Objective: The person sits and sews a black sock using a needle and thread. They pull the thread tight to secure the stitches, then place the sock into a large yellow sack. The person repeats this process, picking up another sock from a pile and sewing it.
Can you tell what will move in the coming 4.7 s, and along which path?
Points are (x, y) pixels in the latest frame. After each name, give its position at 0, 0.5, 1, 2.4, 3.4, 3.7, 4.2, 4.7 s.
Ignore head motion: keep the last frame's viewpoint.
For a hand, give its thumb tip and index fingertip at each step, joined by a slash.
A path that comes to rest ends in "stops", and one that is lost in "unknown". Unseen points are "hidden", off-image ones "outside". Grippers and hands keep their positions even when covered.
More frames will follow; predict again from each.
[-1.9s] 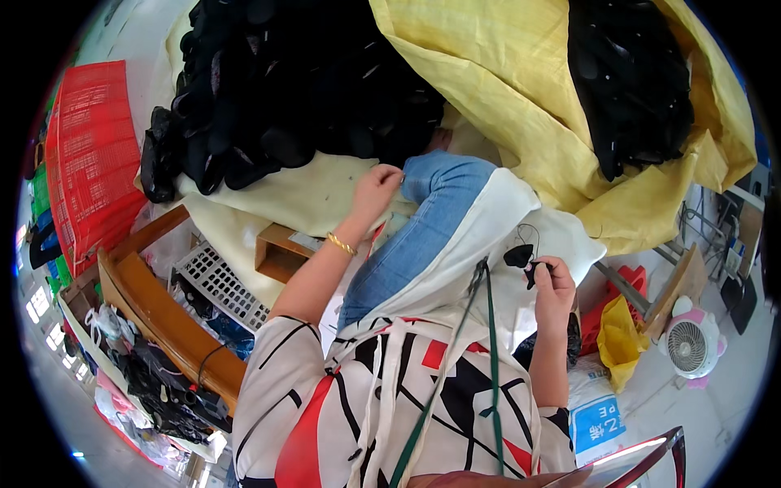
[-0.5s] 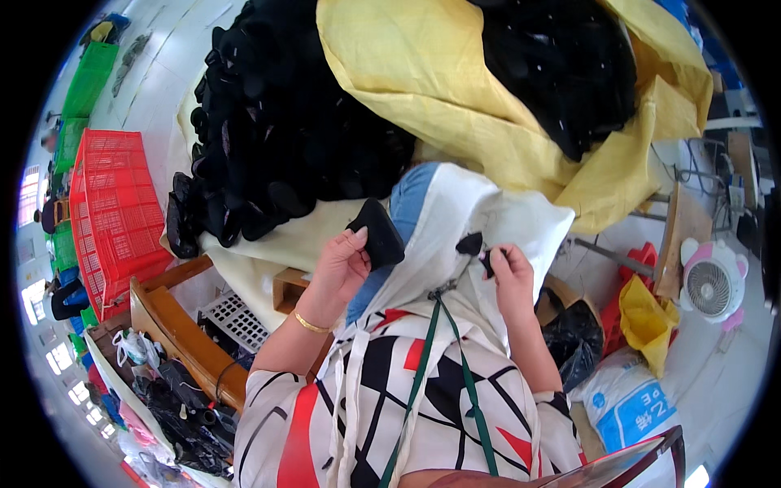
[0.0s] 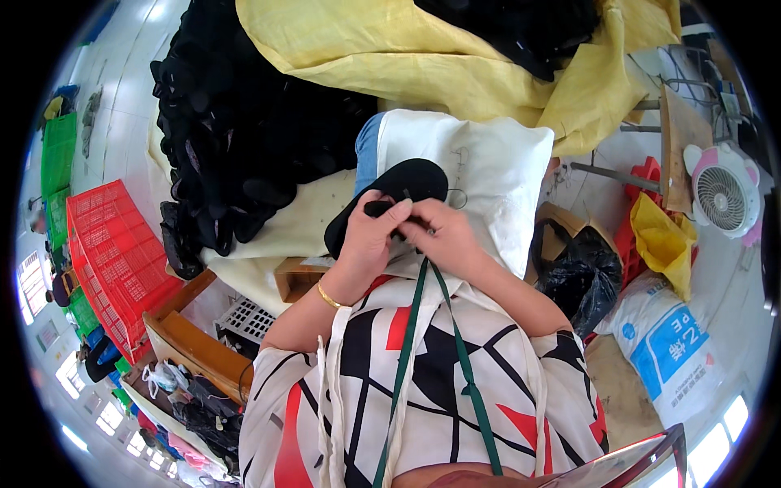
black sock-like fabric shoe: (393, 193) (398, 197) (397, 197) (399, 198) (422, 185) (451, 202) (430, 197) (436, 198)
small black bow: (384, 210) (381, 199) (381, 196) (384, 195) (432, 206) (449, 210) (429, 212) (407, 214)
needle with black thread: (437, 213) (471, 215) (420, 204) (418, 205) (480, 194) (506, 216) (487, 225) (559, 229)
left hand: (398, 201)/(396, 191) (406, 194)/(406, 187) (406, 195)/(408, 184) (409, 194)/(409, 186) (443, 220)/(430, 211) (468, 217)/(466, 207) (445, 224)/(427, 217) (421, 227)/(405, 219)
right hand: (408, 223)/(409, 210) (477, 225)/(472, 222) (425, 215)/(422, 213) (425, 211)/(425, 207) (491, 179)/(488, 181) (522, 207)/(513, 210) (498, 217)/(492, 221) (565, 229)/(560, 230)

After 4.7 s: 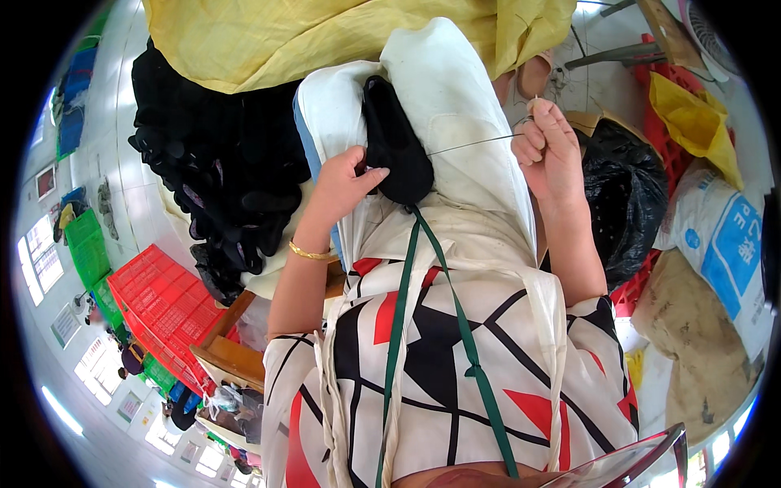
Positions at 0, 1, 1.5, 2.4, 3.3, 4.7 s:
small black bow: (365, 167) (394, 169) (392, 170) (407, 170) (402, 168) (410, 192)
needle with black thread: (532, 110) (408, 166) (407, 164) (428, 150) (414, 141) (409, 176)
left hand: (384, 175)/(367, 173) (386, 156)/(393, 161) (385, 156)/(392, 162) (399, 165)/(402, 163) (403, 175)/(398, 164) (401, 203)/(402, 190)
right hand: (541, 107)/(535, 111) (420, 172)/(417, 170) (419, 171)/(416, 167) (418, 169)/(414, 169) (414, 169)/(414, 158) (427, 178)/(420, 174)

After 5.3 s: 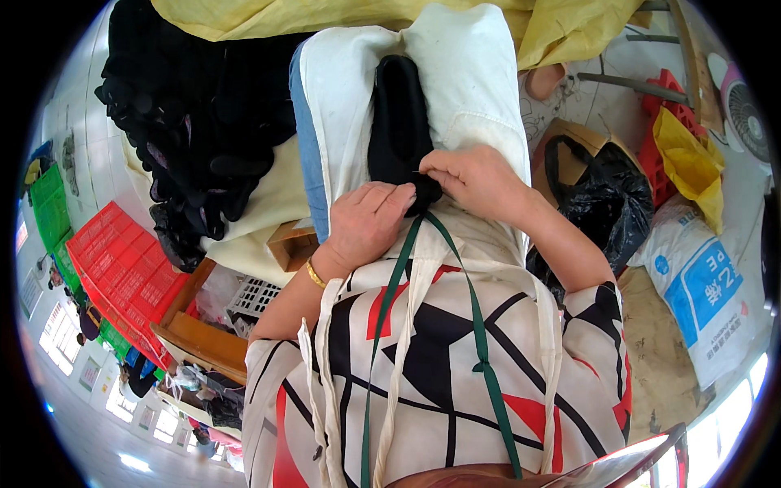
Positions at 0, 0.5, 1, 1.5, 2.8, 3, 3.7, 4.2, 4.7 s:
black sock-like fabric shoe: (400, 127) (400, 129) (396, 125) (403, 132) (403, 129) (402, 129) (400, 126) (396, 115) (406, 150)
needle with black thread: (420, 172) (404, 172) (390, 159) (482, 98) (418, 183) (414, 181) (402, 173) (391, 139) (375, 87)
right hand: (437, 172)/(430, 169) (420, 173)/(421, 165) (393, 160)/(393, 151) (501, 79)/(481, 79) (438, 195)/(438, 188) (430, 193)/(430, 186) (417, 178)/(417, 169) (387, 140)/(393, 140) (387, 90)/(380, 107)

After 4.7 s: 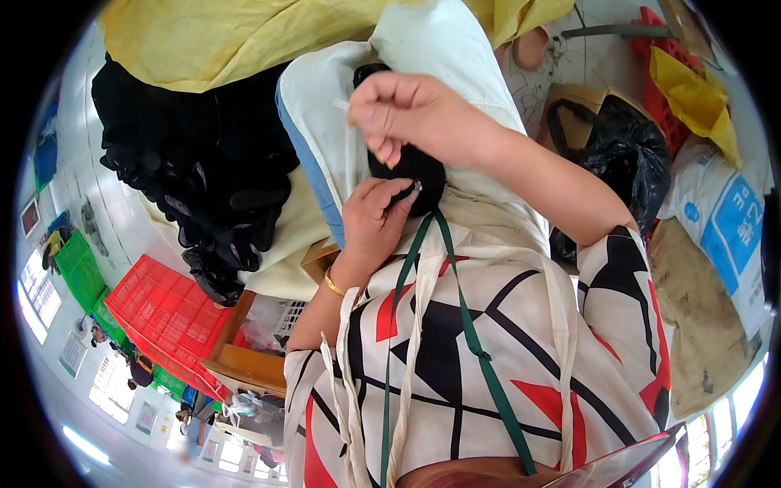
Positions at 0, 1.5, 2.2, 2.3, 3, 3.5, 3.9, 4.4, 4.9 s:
black sock-like fabric shoe: (403, 152) (343, 116) (338, 177) (338, 176) (341, 167) (343, 167) (350, 165) (353, 167) (344, 172)
small black bow: (415, 188) (351, 170) (293, 159) (295, 157) (328, 147) (327, 144) (325, 132) (323, 131) (317, 141)
needle with black thread: (343, 106) (446, 1) (404, 94) (386, 98) (347, 109) (341, 119) (366, 103) (360, 134) (356, 192)
left hand: (410, 196)/(407, 183) (312, 186)/(300, 174) (300, 155)/(293, 159) (305, 156)/(297, 160) (324, 158)/(312, 150) (311, 139)/(308, 142) (312, 120)/(310, 133) (310, 114)/(306, 128) (314, 138)/(304, 136)
right hand: (354, 106)/(354, 123) (473, 22)/(449, 38) (412, 90)/(403, 83) (394, 98)/(387, 90) (346, 145)/(331, 133) (342, 158)/(358, 146) (370, 101)/(393, 102) (373, 109)/(379, 135) (359, 216)/(351, 214)

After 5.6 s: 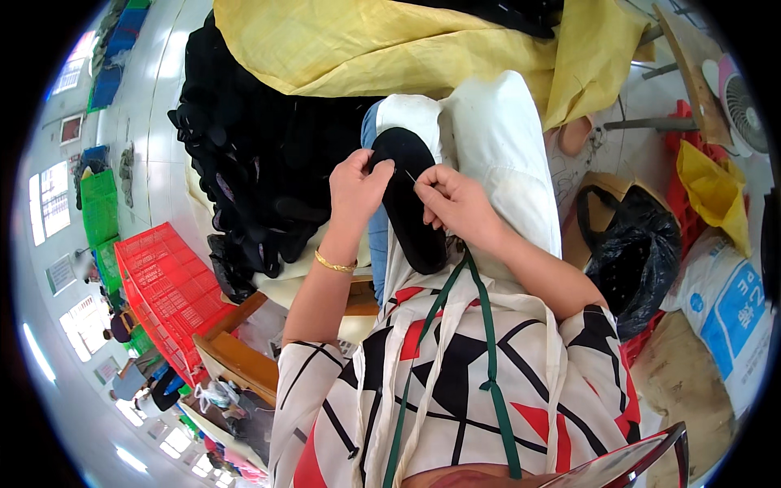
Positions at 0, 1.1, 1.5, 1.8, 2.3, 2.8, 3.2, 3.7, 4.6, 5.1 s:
black sock-like fabric shoe: (410, 201) (407, 202) (408, 201) (408, 202) (410, 202) (414, 199) (417, 201) (416, 201) (422, 201) (403, 222)
small black bow: (393, 171) (394, 171) (394, 172) (394, 172) (392, 168) (394, 169) (397, 168) (398, 168) (400, 168) (409, 171)
needle with black thread: (411, 176) (401, 173) (402, 173) (400, 172) (404, 163) (421, 112) (405, 126) (524, 105) (421, 118) (417, 164)
left hand: (390, 162)/(378, 172) (388, 162)/(386, 173) (389, 163)/(387, 172) (389, 161)/(388, 170) (390, 163)/(390, 169) (393, 162)/(393, 170) (395, 164)/(392, 174) (398, 162)/(393, 173) (402, 177)/(400, 154) (400, 176)/(411, 158)
right hand: (419, 192)/(419, 192) (410, 184)/(411, 177) (415, 183)/(414, 176) (413, 185)/(412, 176) (405, 170)/(410, 160) (423, 123)/(424, 117) (405, 111)/(409, 117) (535, 80)/(528, 81) (421, 105)/(415, 122) (436, 157)/(433, 183)

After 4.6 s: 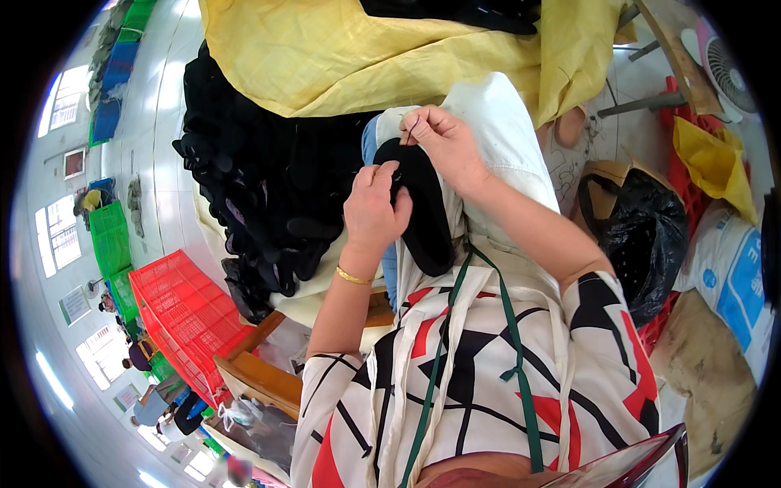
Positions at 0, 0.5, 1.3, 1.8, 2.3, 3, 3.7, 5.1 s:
black sock-like fabric shoe: (422, 207) (407, 229) (442, 267) (441, 259) (440, 263) (441, 268) (451, 258) (446, 258)
small black bow: (398, 178) (407, 180) (467, 223) (458, 221) (454, 214) (451, 217) (451, 228) (461, 221)
needle with black thread: (411, 129) (410, 173) (466, 252) (470, 219) (456, 219) (446, 213) (504, 173) (471, 289)
left hand: (401, 187)/(396, 165) (399, 186)/(406, 168) (466, 225)/(453, 232) (451, 228)/(442, 226) (450, 222)/(445, 224) (456, 218)/(456, 222) (448, 232)/(447, 236) (460, 218)/(455, 223)
right hand: (409, 117)/(406, 133) (426, 164)/(427, 188) (482, 266)/(479, 262) (487, 222)/(485, 219) (469, 218)/(471, 215) (455, 209)/(456, 207) (509, 180)/(513, 179) (481, 291)/(477, 288)

